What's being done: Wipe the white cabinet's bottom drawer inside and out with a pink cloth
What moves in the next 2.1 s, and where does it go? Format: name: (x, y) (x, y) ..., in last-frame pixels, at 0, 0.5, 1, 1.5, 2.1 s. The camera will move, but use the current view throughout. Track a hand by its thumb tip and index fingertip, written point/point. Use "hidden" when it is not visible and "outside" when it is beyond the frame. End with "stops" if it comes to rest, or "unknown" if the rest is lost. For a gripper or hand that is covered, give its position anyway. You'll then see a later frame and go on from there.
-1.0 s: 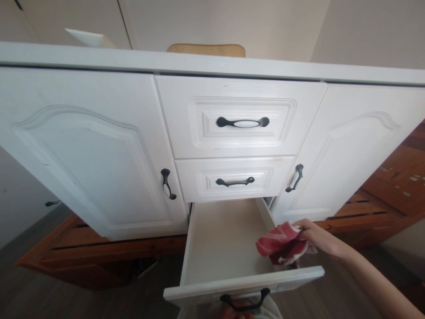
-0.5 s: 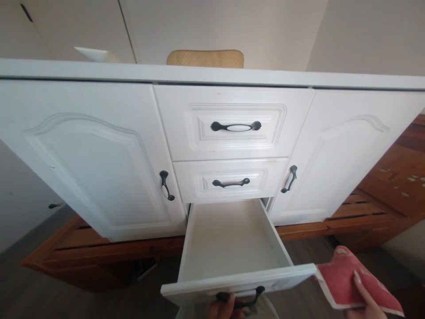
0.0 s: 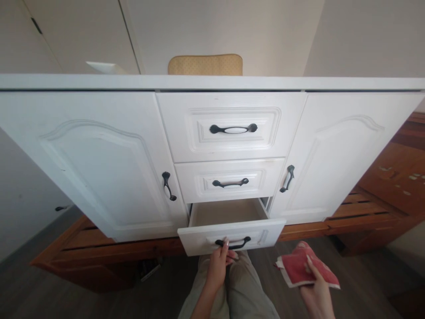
pink cloth: (318, 267) (291, 257) (235, 199) (205, 231) (263, 204)
white drawer with black handle: (232, 237) (229, 215) stops
left hand: (227, 240)/(234, 253) (223, 217)/(231, 230) (231, 265)/(234, 281) unknown

